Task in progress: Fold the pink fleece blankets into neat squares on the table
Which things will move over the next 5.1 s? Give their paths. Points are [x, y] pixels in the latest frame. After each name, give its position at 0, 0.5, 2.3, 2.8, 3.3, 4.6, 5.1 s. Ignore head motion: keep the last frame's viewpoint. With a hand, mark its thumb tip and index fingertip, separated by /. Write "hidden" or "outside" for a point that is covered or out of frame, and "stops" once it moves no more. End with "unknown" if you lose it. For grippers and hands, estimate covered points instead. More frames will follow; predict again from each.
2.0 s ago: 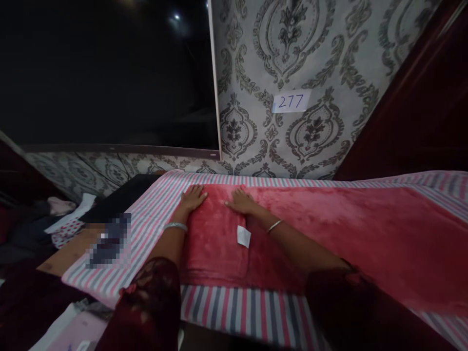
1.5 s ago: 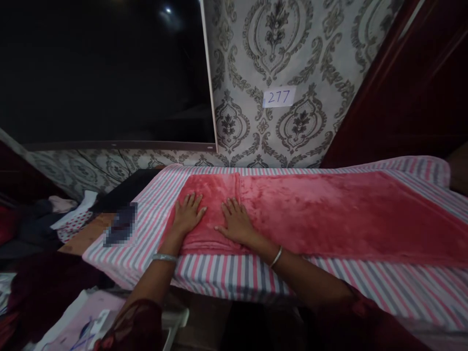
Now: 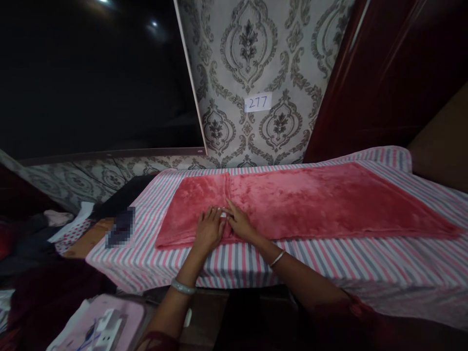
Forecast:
pink fleece blanket: [272, 203] [272, 203] [248, 196] [252, 192] [257, 189] [247, 202] [244, 204]
left hand: [223, 221]/[223, 211] [222, 225]/[221, 212] [305, 214]/[308, 199] [303, 215]/[308, 199] [282, 185]/[283, 180] [278, 184]/[271, 173] [274, 193]/[269, 176]
right hand: [228, 218]/[224, 197] [227, 222]/[221, 212] [432, 213]/[436, 215] [438, 206]/[447, 212] unknown

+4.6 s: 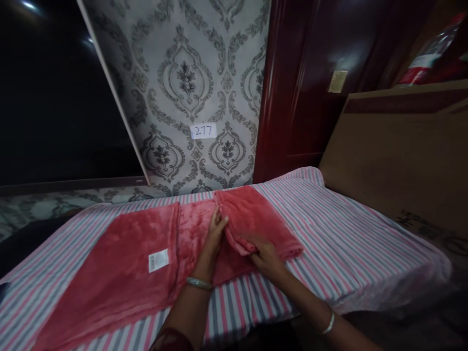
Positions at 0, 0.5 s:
right hand: [250, 252]/[235, 237] [248, 267]/[233, 250]

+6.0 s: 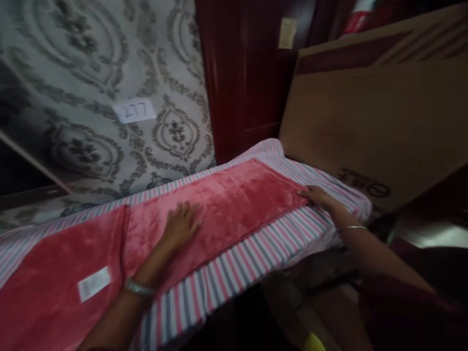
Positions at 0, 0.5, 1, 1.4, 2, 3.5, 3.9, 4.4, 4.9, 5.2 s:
pink fleece blanket: [150, 234] [159, 227] [159, 223] [156, 226] [158, 225] [159, 222] [160, 221] [156, 223] [152, 227] [155, 224]
left hand: [200, 220]/[196, 205] [195, 226]/[194, 213] stops
right hand: [294, 191]/[300, 192] [308, 184]/[303, 191] [305, 191]/[305, 192] [305, 195]/[306, 194] [307, 192]/[309, 193] [309, 183]/[310, 193] [304, 192]/[306, 194] [299, 194]/[302, 196] [301, 186]/[299, 189] [301, 187]/[305, 193]

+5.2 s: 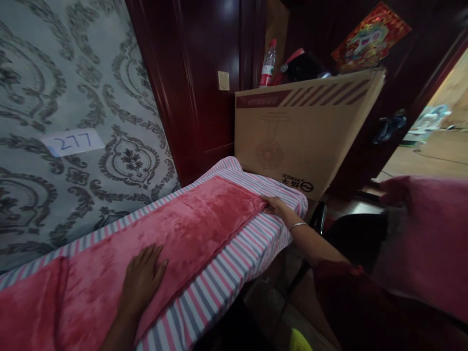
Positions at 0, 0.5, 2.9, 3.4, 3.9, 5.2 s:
pink fleece blanket: [108, 275] [106, 281] [105, 312] [99, 317] [67, 327] [71, 319]
left hand: [163, 262]/[161, 248] [163, 262]/[161, 248] [122, 245]/[117, 231] unknown
right hand: [258, 197]/[262, 202] [256, 199]/[257, 200] [153, 318]/[134, 320] [146, 321]/[137, 320] [145, 324]/[132, 318] [216, 276]/[212, 262]

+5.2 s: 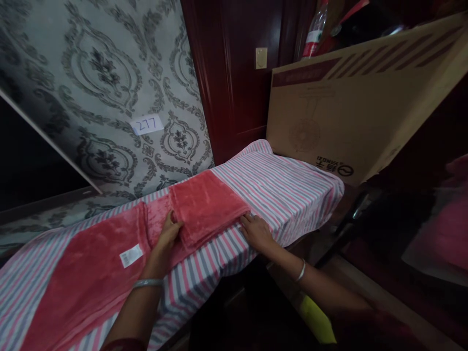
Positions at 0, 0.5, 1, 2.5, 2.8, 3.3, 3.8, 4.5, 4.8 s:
pink fleece blanket: [155, 229] [155, 226] [171, 234] [168, 219] [166, 222] [177, 232] [173, 239] [174, 238] [179, 242]
left hand: [185, 220]/[175, 207] [184, 216]/[173, 203] [175, 195]/[168, 185] [211, 182]/[209, 174] [212, 183]/[211, 177] [188, 190]/[183, 183] [172, 196]/[166, 188] [175, 197]/[169, 190] [176, 199]/[174, 194]
right hand: [241, 228]/[239, 219] [243, 227]/[239, 220] [244, 229]/[239, 222] [217, 204]/[215, 187] [217, 218]/[215, 202] [218, 217]/[216, 203] [217, 216]/[214, 204] [184, 238]/[177, 221] unknown

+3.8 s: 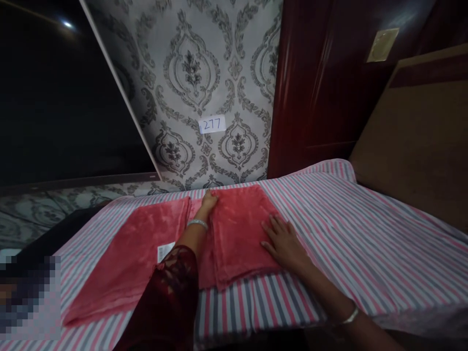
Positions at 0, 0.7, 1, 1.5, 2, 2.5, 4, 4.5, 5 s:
pink fleece blanket: [207, 244] [208, 244] [211, 247] [200, 252] [199, 237] [196, 239] [198, 240] [196, 246] [197, 247]
left hand: [217, 196]/[213, 187] [219, 199]/[215, 189] [220, 201]/[218, 195] [212, 228]/[214, 224] [226, 262]/[219, 271] [223, 266]/[219, 276] [227, 279]/[230, 256] [183, 280]/[184, 265] [174, 279]/[176, 280]
right hand: [261, 241]/[260, 224] [219, 253]/[216, 230] unknown

